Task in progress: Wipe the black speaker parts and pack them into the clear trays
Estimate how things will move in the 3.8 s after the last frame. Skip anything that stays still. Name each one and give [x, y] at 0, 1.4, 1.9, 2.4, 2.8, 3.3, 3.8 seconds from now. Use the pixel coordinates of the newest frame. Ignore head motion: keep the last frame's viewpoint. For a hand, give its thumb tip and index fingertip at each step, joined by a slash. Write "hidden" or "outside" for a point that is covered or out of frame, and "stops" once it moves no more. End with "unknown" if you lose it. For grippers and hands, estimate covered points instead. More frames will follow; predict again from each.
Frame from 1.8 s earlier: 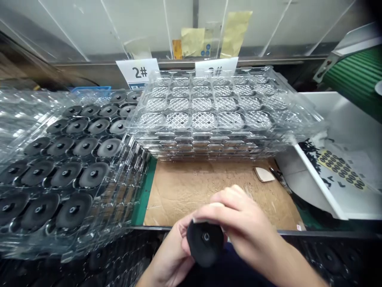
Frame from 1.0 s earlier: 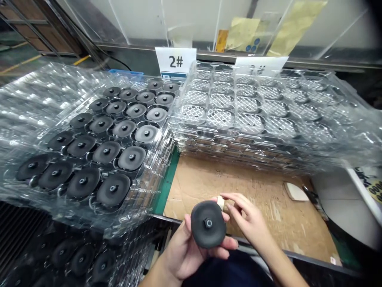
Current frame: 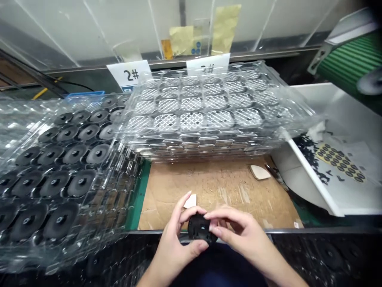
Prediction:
black speaker part: [371, 81] [371, 81] [371, 81] [371, 81] outside [304, 155] [195, 226]
right hand: [214, 230]/[207, 220] outside outside outside outside unknown

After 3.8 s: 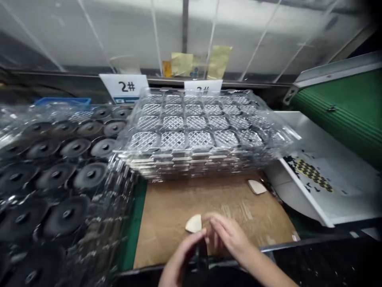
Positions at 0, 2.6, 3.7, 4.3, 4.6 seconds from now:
black speaker part: [201, 254] [221, 255] [187, 224] [193, 244] [203, 246]
white wedge sponge: [194, 224] [229, 208] [213, 215] [211, 272] [222, 270]
left hand: [206, 281]/[202, 237] [236, 253]/[231, 223] [183, 231]/[178, 209] [214, 248]/[201, 218] [230, 254]/[217, 222]
right hand: [210, 223]/[203, 226] [252, 220]/[237, 213] [214, 224]/[205, 217] [221, 258]/[206, 252] [247, 268]/[231, 258]

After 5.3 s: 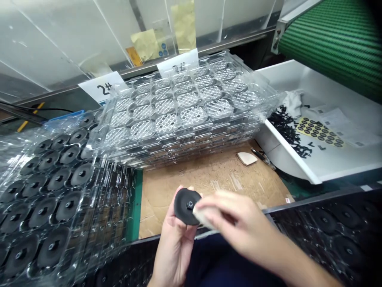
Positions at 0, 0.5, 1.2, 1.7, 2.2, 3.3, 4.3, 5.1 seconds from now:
black speaker part: [189, 206] [183, 209] [180, 220] [175, 210] [178, 208] [185, 210] [188, 226] [195, 199]
white wedge sponge: [204, 215] [201, 200] [188, 224] [213, 222] [170, 213] [169, 218] [192, 196] [193, 181]
left hand: [180, 210]/[177, 188] [172, 213]/[174, 192] [174, 223]/[175, 196] [160, 217]/[173, 194] [180, 222]/[174, 194] [183, 223]/[183, 197] [177, 241]/[192, 206] [182, 196]/[196, 187]
right hand: [212, 208]/[200, 206] [203, 209]/[192, 199] [197, 235]/[178, 226] [213, 216]/[207, 213] [183, 231]/[169, 225] [191, 233]/[175, 220] [205, 197]/[187, 200] [195, 181]/[187, 185]

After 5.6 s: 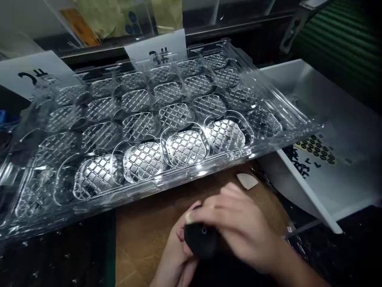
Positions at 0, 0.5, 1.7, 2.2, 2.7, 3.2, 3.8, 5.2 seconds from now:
black speaker part: [202, 234] [199, 257] outside outside outside hidden hidden outside
white wedge sponge: [192, 215] [228, 219] outside [218, 215] stops
left hand: [191, 248]/[197, 206] [181, 279]/[191, 222] outside/[222, 278] outside unknown
right hand: [213, 221]/[194, 225] [229, 222]/[220, 214] unknown

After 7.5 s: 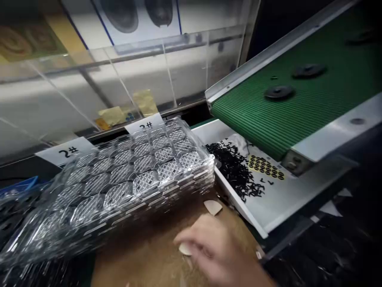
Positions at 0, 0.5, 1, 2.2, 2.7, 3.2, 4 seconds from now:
black speaker part: hidden hidden [240, 203] outside outside outside outside
white wedge sponge: [185, 249] [185, 249] [185, 249] [185, 249] [185, 254] outside outside
right hand: [184, 241]/[176, 239] [211, 161]/[210, 157] [236, 217]/[239, 177] [167, 284]/[167, 247] [185, 258]/[188, 245] outside outside

